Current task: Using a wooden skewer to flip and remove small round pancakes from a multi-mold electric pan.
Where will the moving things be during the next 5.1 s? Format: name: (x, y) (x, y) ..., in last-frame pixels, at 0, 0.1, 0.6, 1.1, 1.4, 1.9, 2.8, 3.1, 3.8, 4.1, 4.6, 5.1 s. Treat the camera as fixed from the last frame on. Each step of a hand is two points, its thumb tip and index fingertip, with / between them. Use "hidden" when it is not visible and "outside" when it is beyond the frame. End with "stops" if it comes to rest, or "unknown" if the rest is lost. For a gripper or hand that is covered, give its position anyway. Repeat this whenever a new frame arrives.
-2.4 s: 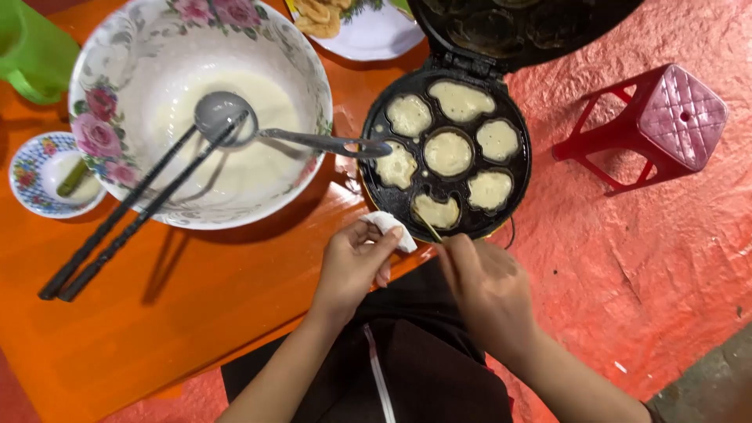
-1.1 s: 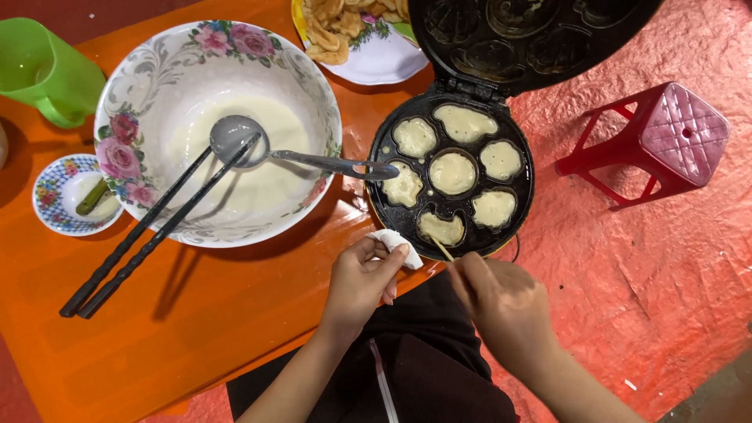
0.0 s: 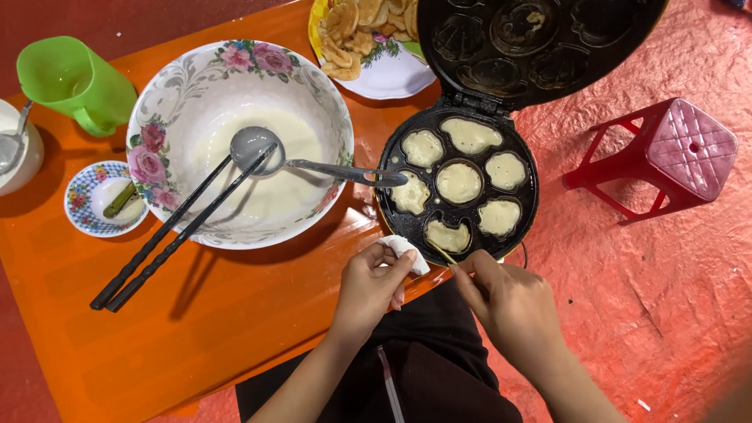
right hand: (457, 271)/(477, 285) (450, 271)/(466, 284) (449, 265)/(459, 278) (444, 273)/(451, 285) (440, 272)/(446, 282) (470, 292)/(468, 270) (452, 285)/(452, 282) (462, 291)/(467, 295) (474, 280)/(486, 293) (470, 272)/(480, 294) (458, 287)/(463, 294) (476, 265)/(491, 284)

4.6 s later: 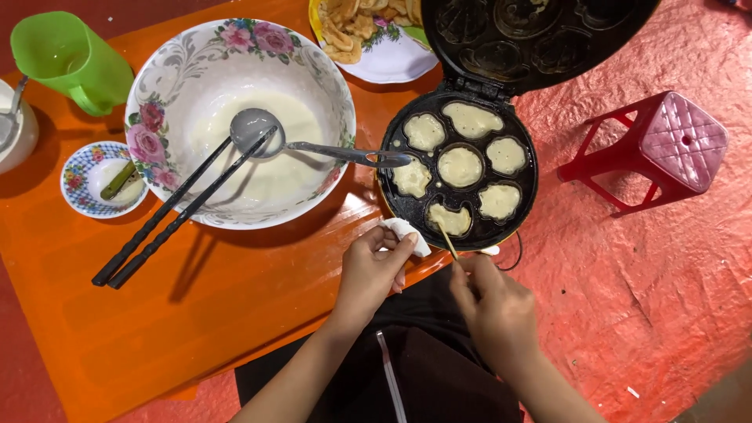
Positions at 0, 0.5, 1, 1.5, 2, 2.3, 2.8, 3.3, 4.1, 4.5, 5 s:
wooden skewer: (449, 243) (460, 237) (471, 242) (467, 240) (464, 243) (457, 244) (466, 243) (481, 243) (488, 239) (483, 236) (471, 243)
right hand: (459, 268)/(464, 275) (478, 246)/(492, 264) (494, 262)/(496, 278) (489, 258)/(492, 254) (487, 260)/(507, 273) (498, 263)/(486, 275) (487, 261)/(494, 264) (505, 261)/(524, 275) (514, 262)/(521, 261) (511, 250)/(522, 246) (513, 258)/(497, 277)

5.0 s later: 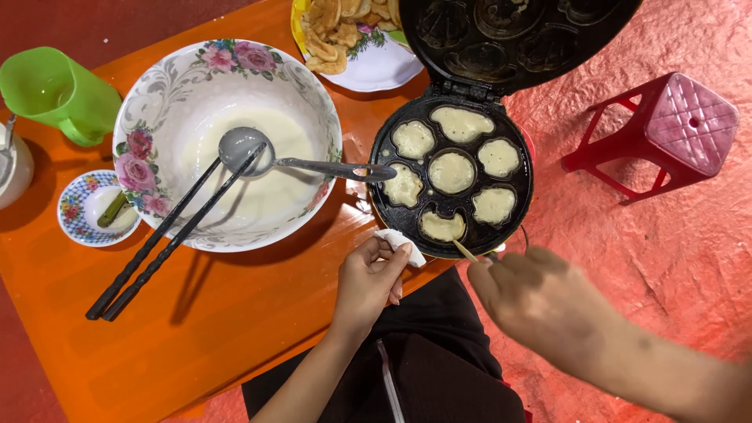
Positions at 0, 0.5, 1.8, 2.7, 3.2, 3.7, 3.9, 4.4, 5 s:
wooden skewer: (465, 251) (473, 248) (482, 229) (472, 244) (458, 244) (492, 236) (481, 229) (490, 222) (487, 220)
right hand: (509, 265)/(493, 285) (517, 261)/(508, 277) (505, 223)/(514, 228) (507, 256)/(502, 270) (485, 263)/(483, 270) (516, 258)/(531, 268) (504, 248)/(508, 249) (519, 240)/(520, 236) (515, 231)/(513, 225)

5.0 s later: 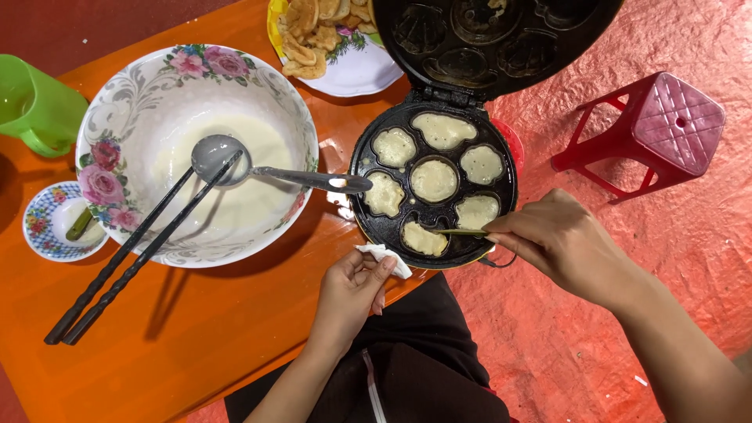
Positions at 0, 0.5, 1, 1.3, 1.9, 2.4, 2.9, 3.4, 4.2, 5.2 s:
wooden skewer: (465, 231) (469, 234) (456, 252) (457, 265) (448, 262) (449, 259) (433, 261) (456, 262) (454, 239) (460, 261)
crescent-shaped small pancake: (424, 241) (426, 240) (422, 240) (421, 240) (419, 238) (419, 239) (412, 245) (421, 240) (426, 220) (427, 237)
right hand: (494, 244)/(492, 236) (494, 244)/(490, 237) (477, 267)/(482, 271) (476, 287)/(478, 292) (454, 281)/(457, 283) (462, 288)/(466, 287) (445, 284)/(452, 285) (475, 278)/(481, 284) (478, 254)/(472, 258) (487, 283)/(486, 278)

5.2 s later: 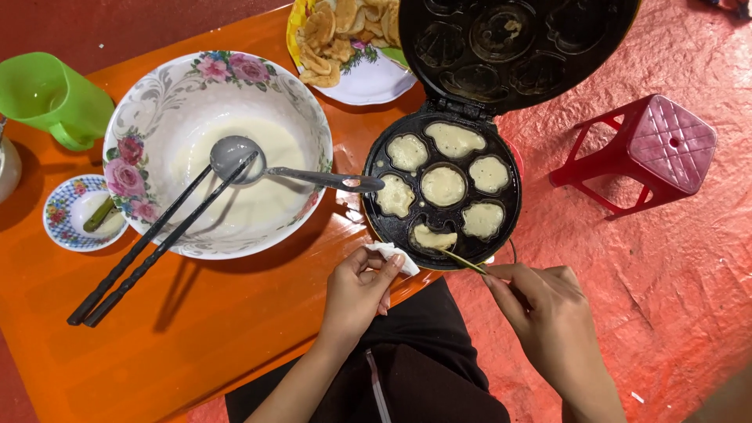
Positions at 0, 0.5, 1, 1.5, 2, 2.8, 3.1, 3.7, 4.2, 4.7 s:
wooden skewer: (465, 261) (471, 255) (434, 237) (428, 234) (421, 230) (443, 224) (451, 222) (469, 231) (484, 231) (480, 231)
right hand: (491, 282)/(490, 278) (493, 274)/(493, 267) (446, 249)/(447, 245) (422, 255)/(425, 262) (435, 230)/(443, 238) (441, 233)/(445, 236) (461, 218)/(472, 230) (477, 227)/(483, 234) (500, 225)/(500, 232) (493, 224)/(492, 230)

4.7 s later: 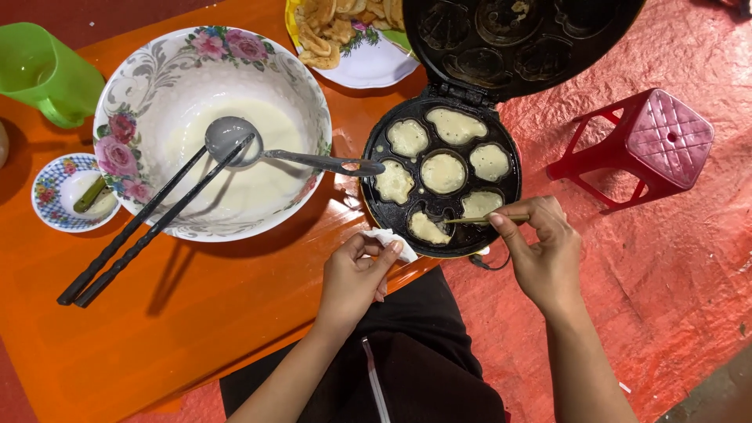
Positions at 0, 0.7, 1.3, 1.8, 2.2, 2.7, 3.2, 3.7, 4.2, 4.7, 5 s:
wooden skewer: (479, 220) (479, 224) (478, 224) (466, 222) (473, 225) (476, 227) (482, 226) (479, 218) (475, 226) (452, 241) (450, 228)
right hand: (493, 213)/(492, 218) (495, 221)/(492, 223) (496, 218)/(495, 224) (479, 219)/(484, 224) (480, 225)/(484, 230) (490, 222)/(488, 229) (493, 224)/(492, 227) (494, 214)/(491, 221) (482, 223)/(485, 227) (463, 240)/(465, 250) (467, 234)/(468, 234)

